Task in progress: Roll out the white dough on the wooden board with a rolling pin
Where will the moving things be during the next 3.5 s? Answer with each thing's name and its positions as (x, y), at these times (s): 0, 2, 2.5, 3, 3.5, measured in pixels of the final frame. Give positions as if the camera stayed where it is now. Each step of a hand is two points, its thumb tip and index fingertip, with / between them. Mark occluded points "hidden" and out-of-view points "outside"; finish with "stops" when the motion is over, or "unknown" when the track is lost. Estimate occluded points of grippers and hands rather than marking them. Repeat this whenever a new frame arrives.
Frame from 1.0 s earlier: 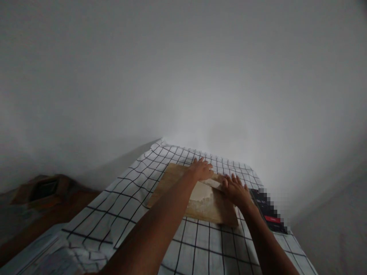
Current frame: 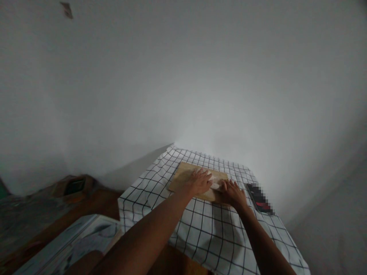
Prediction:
light wooden rolling pin: (216, 186) (212, 188) (208, 176) (207, 173) (207, 182)
left hand: (212, 181)/(212, 176) (202, 186)/(207, 183) (202, 165)/(202, 163) (200, 163)/(200, 163) (199, 175)/(201, 173)
right hand: (222, 186)/(222, 182) (218, 189)/(218, 187) (218, 168)/(217, 171) (216, 171)/(213, 170) (217, 180)/(215, 181)

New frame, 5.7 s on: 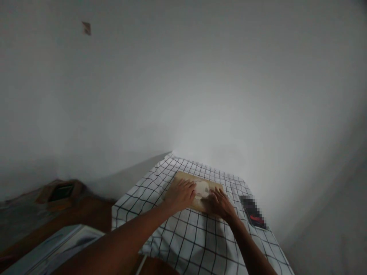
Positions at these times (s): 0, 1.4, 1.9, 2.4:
light wooden rolling pin: (202, 194) (204, 183) (204, 190) hidden
left hand: (195, 192)/(199, 187) (200, 170)/(198, 171) (197, 183)/(199, 182) unknown

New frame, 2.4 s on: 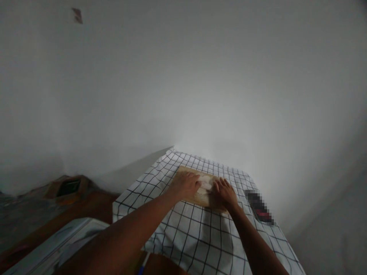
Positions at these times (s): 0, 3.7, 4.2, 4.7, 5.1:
light wooden rolling pin: hidden (206, 177) (206, 181) (203, 191) (206, 185)

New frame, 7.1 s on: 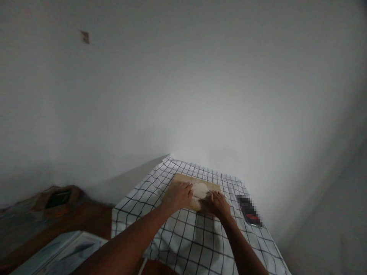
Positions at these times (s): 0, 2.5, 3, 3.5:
light wooden rolling pin: (200, 196) (200, 196) (204, 190) (204, 185)
left hand: (192, 191)/(194, 187) (194, 193)/(196, 187) (199, 181)/(198, 179) (201, 172)/(198, 171)

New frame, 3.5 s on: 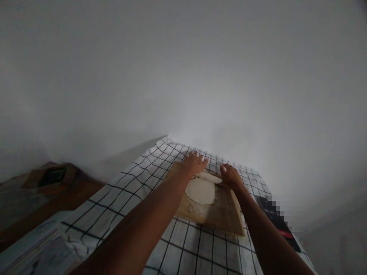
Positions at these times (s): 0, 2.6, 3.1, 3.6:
light wooden rolling pin: (210, 177) (208, 180) (208, 191) (209, 193)
left hand: (207, 161)/(204, 159) (202, 169)/(202, 166) unknown
right hand: (222, 166)/(221, 166) (220, 179)/(217, 175) (225, 196)/(220, 189) (226, 195)/(223, 188)

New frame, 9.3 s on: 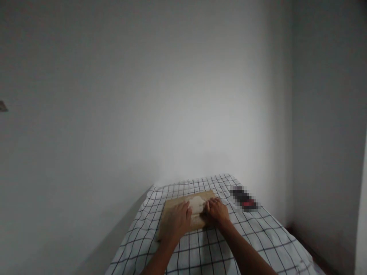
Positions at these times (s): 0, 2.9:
light wooden rolling pin: (197, 209) (198, 198)
left hand: (189, 210)/(191, 205) (190, 195)/(190, 195)
right hand: (208, 202)/(208, 206) (204, 190)/(205, 193)

